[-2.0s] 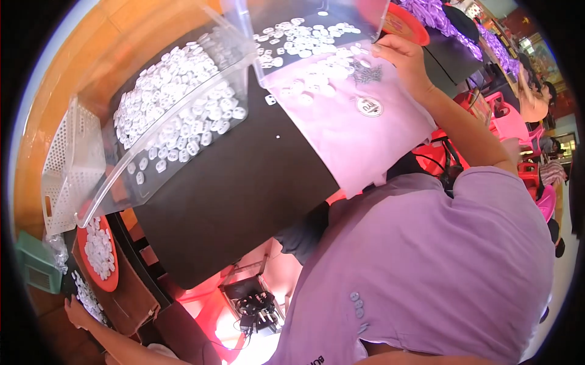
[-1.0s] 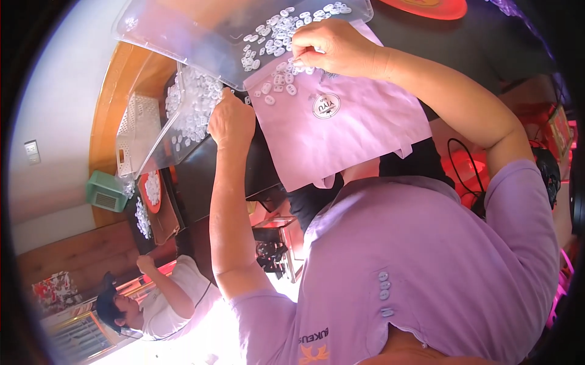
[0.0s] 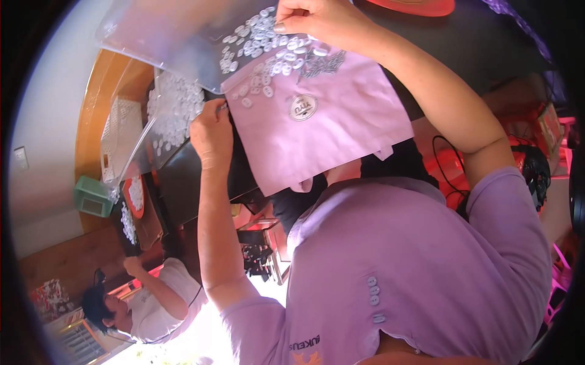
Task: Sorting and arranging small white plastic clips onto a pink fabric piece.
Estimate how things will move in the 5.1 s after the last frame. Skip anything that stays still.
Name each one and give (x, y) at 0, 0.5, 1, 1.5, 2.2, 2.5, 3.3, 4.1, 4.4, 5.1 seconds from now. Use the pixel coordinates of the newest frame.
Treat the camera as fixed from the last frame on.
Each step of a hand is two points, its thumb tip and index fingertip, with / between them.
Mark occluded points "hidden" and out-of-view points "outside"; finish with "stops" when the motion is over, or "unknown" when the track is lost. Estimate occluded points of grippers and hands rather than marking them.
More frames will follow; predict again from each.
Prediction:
small white plastic clip: (224, 105) (243, 106) (273, 108) (269, 109) (269, 109) (269, 109) (269, 109) hidden hidden hidden
small white plastic clip: hidden hidden hidden hidden hidden hidden hidden hidden (269, 92) (246, 82)
left hand: (224, 108)/(222, 103) (221, 103)/(220, 106) (265, 119)/(272, 101) (366, 348)/(368, 339) (356, 316)/(383, 319) (318, 149)/(326, 130) (190, 345)/(118, 250) (260, 115)/(261, 106) (273, 97)/(267, 90) (247, 87)/(240, 91)
right hand: (279, 22)/(287, 26) (298, 60)/(288, 63) (295, 16)/(298, 18) (284, 23)/(290, 24) (304, 30)/(298, 31) (302, 42)/(290, 48) (286, 54)/(286, 55) (296, 88)/(285, 86) (281, 82)/(279, 77) (254, 78)/(255, 85)

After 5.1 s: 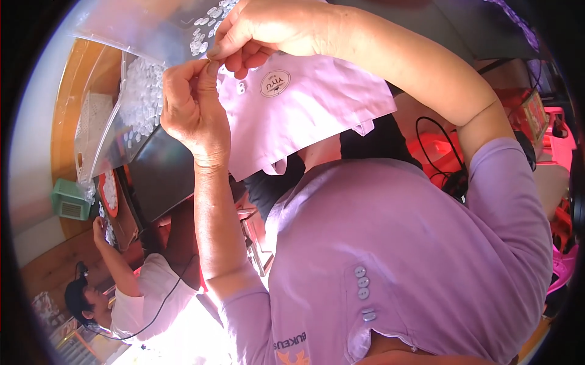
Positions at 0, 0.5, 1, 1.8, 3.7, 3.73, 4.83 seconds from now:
left hand: (213, 64)/(206, 69) (233, 89)/(229, 84) (244, 95)/(232, 94) (230, 53)/(228, 54) (219, 63)/(218, 59) (219, 64)/(217, 60) (253, 87)/(245, 84)
right hand: (220, 53)/(222, 61) (223, 50)/(224, 48) (232, 57)/(239, 55) (231, 44)/(234, 47) (230, 53)/(233, 50) (231, 51)/(233, 49) (227, 40)/(231, 41)

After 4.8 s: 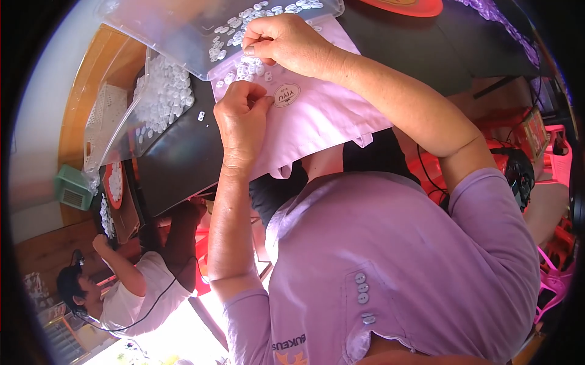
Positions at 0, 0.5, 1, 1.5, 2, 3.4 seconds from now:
left hand: (268, 96)/(260, 93) (248, 63)/(241, 59) (255, 61)/(259, 64) (236, 65)/(244, 67) (241, 66)/(248, 68) (242, 71)/(247, 73)

